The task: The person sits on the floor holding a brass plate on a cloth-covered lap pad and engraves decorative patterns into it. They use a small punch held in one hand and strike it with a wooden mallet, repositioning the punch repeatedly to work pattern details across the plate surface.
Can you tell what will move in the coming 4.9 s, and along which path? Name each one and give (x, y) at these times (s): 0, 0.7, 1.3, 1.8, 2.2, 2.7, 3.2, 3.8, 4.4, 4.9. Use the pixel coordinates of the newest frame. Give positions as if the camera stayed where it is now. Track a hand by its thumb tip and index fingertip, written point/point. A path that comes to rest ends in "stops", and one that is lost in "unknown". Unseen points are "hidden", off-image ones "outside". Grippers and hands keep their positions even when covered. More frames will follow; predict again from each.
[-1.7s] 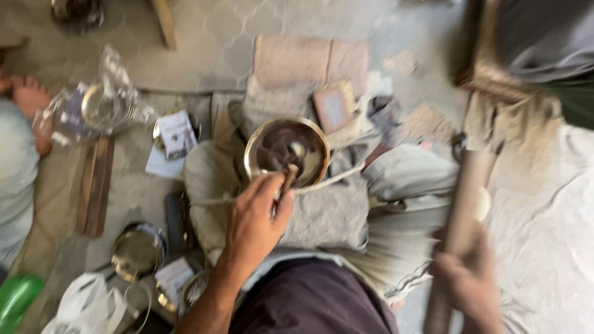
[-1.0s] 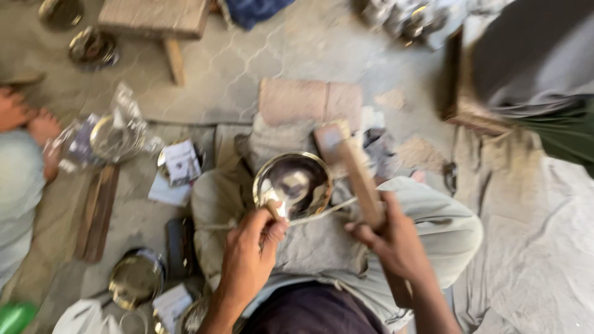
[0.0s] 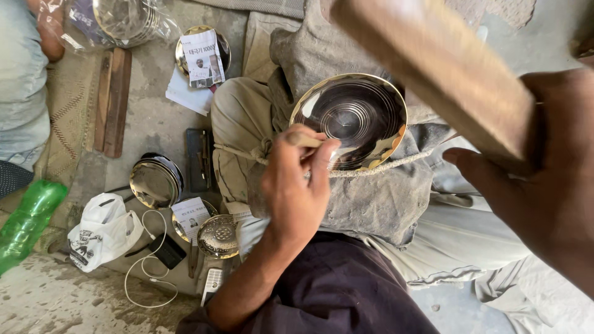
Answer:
round brass plate with dark ringed centre: (348, 123) (348, 123) (355, 136) (355, 130) stops
small wooden-handled punch: (305, 140) (286, 138) (294, 154) (325, 133) (320, 141) (358, 139) (411, 169) (352, 128) (319, 134) (319, 139)
flat wooden mallet bar: (455, 79) (508, 104) (445, 136) (518, 172) (484, 99) (455, 137) (457, 206) (519, 182) (397, 100) (383, 105)
left hand: (334, 140)/(318, 138) (312, 142)/(291, 133) (307, 167)/(287, 164) (349, 146)/(330, 139) (348, 148)/(329, 142) (369, 157)/(362, 129) (385, 161)/(402, 154) (360, 150)/(355, 116) (342, 145)/(325, 140) (345, 147)/(324, 146)
right hand: (472, 157)/(508, 115) (456, 165)/(493, 141) (419, 164)/(458, 149) (463, 204)/(496, 194) (461, 152)/(493, 132) (479, 170)/(504, 152) (464, 251)/(477, 241) (478, 224)/(493, 218) (487, 132)/(465, 89) (474, 129)/(467, 91)

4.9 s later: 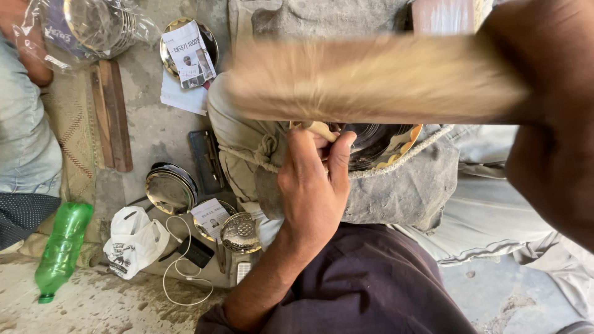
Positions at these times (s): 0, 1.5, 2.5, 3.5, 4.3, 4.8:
small wooden-handled punch: (320, 130) (365, 115) (330, 129) (356, 146) (292, 176) (294, 120)
flat wooden mallet bar: (390, 82) (558, 142) (436, 106) (513, 206) (464, 324) (464, 324)
speckled stone block: hidden hidden hidden hidden (365, 205) (360, 187)
grey padding cloth: (390, 195) (390, 195) (390, 195) (390, 195) (379, 111) (392, 74)
left hand: (351, 135)/(328, 137) (368, 140)/(359, 101) (354, 140)/(329, 134) (345, 163)/(351, 144) (323, 197)/(298, 148) (328, 99)/(288, 89)
right hand: (506, 95)/(495, 50) (505, 211)/(513, 203) (512, 116)/(520, 66) (469, 242)/(501, 234) (422, 224)/(459, 166) (373, 218)/(404, 166)

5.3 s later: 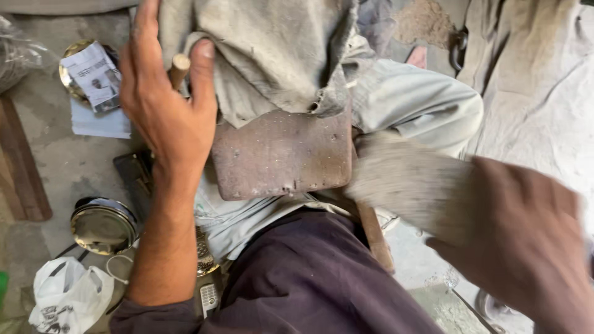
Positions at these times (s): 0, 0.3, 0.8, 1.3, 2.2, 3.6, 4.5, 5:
round brass plate with dark ringed centre: hidden (207, 45) (242, 38) (269, 54) (287, 148) (283, 145) stops
small wooden-handled punch: (178, 71) (202, 108) (231, 153) (321, 211) (250, 139) (249, 143) (241, 143) (246, 98)
speckled stone block: (422, 188) (478, 204) (399, 221) stops
grey padding cloth: (274, 56) (262, 99) (279, 147) (271, 170) (308, 187) stops
rounded wooden log: hidden hidden hidden hidden hidden (270, 97) (300, 97) (300, 97)
left hand: (204, 60)/(159, 23) (200, 175)/(199, 164) (238, 159)/(225, 141) (319, 209)/(308, 197) (257, 137)/(253, 112) (258, 155)/(250, 114) (245, 145)/(241, 138) unknown
right hand: (432, 238)/(474, 162) (453, 199)/(502, 210) (465, 160)/(499, 158) (316, 8)/outside (470, 132)/(470, 121) (311, 98)/(308, 78) (312, 132)/(334, 116) (314, 141)/(323, 111)

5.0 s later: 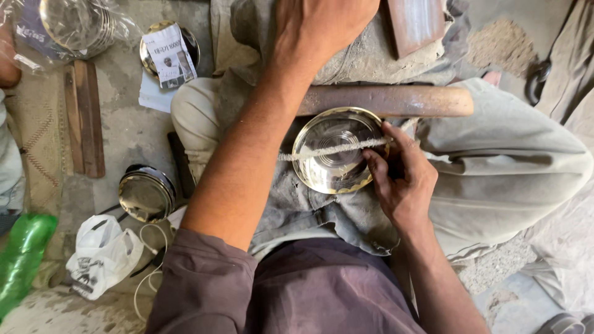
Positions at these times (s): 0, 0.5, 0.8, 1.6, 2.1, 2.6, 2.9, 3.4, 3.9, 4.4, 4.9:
small wooden-handled punch: (322, 96) (349, 31) (293, 175) (257, 179) (329, 140) (373, 151) (383, 162) (326, 150) (342, 147) (394, 165) (339, 149)
flat wooden mallet bar: (402, 244) (402, 244) (402, 244) (393, 252) (530, 212) (515, 202) (459, 187) (416, 122) (451, 140) (478, 178) (422, 131)
knotted white rope: (329, 150) (315, 133) stops
right hand: (370, 153)/(388, 124) (406, 165)/(422, 148) (398, 180)/(412, 168) (402, 224)/(423, 206) (480, 251)/(503, 238) (461, 220)/(493, 208) (457, 222)/(472, 208) (471, 162)/(467, 132) (460, 154)/(455, 133) (469, 229)/(485, 212) (478, 174)/(474, 150)

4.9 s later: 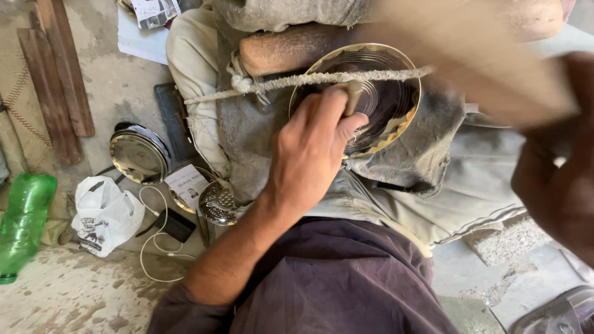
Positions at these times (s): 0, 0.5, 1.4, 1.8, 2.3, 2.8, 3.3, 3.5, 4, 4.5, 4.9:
small wooden-handled punch: (353, 97) (351, 104) (374, 103) (333, 116) (288, 110) (332, 99) (330, 112) (347, 108) (420, 129) (353, 101) (367, 97)
flat wooden mallet bar: (483, 60) (444, 72) (490, 93) (412, 73) (468, 32) (586, 62) (419, 80) (454, 86) (471, 170) (520, 148) (474, 78)
left hand: (369, 117)/(355, 98) (368, 115)/(347, 102) (376, 123)/(371, 98) (351, 122)/(328, 117) (308, 118)/(292, 121) (356, 116)/(332, 95) (353, 120)/(335, 109) (363, 121)/(348, 100) (383, 130)/(407, 120) (364, 123)/(359, 85) (361, 121)/(357, 92)
right hand: (540, 131)/(542, 96) (560, 100)/(540, 52) (522, 151)/(543, 121) (488, 111)/(520, 69) (425, 91)/(464, 80) (500, 139)/(547, 116) (518, 119)/(551, 84) (525, 128)/(557, 92) (483, 214)/(515, 197) (501, 200)/(533, 184) (523, 144)/(530, 112)

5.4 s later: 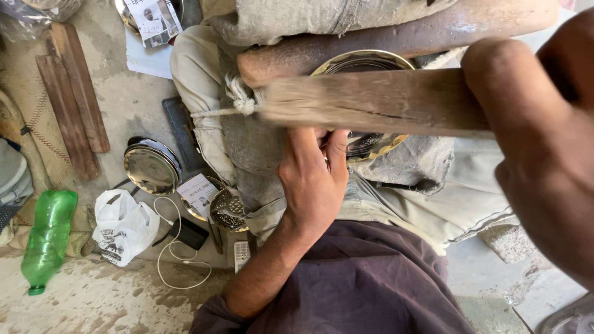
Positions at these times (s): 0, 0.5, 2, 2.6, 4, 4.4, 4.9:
small wooden-handled punch: (360, 104) (354, 110) (347, 99) (331, 122) (385, 110) (367, 106) (337, 103)
flat wooden mallet bar: (394, 102) (462, 98) (474, 47) (424, 101) (549, 168) (456, 89) (508, 45)
left hand: (347, 126)/(326, 125) (365, 128)/(351, 104) (358, 123)/(343, 101) (349, 128)/(329, 125) (359, 129)/(368, 105) (358, 131)/(352, 107) (350, 130)/(330, 116)
right hand: (509, 91)/(484, 44) (534, 133)/(550, 103) (521, 108)/(525, 72) (514, 106)/(513, 52) (506, 199)/(517, 185) (486, 141)/(498, 116) (493, 132)/(504, 98)

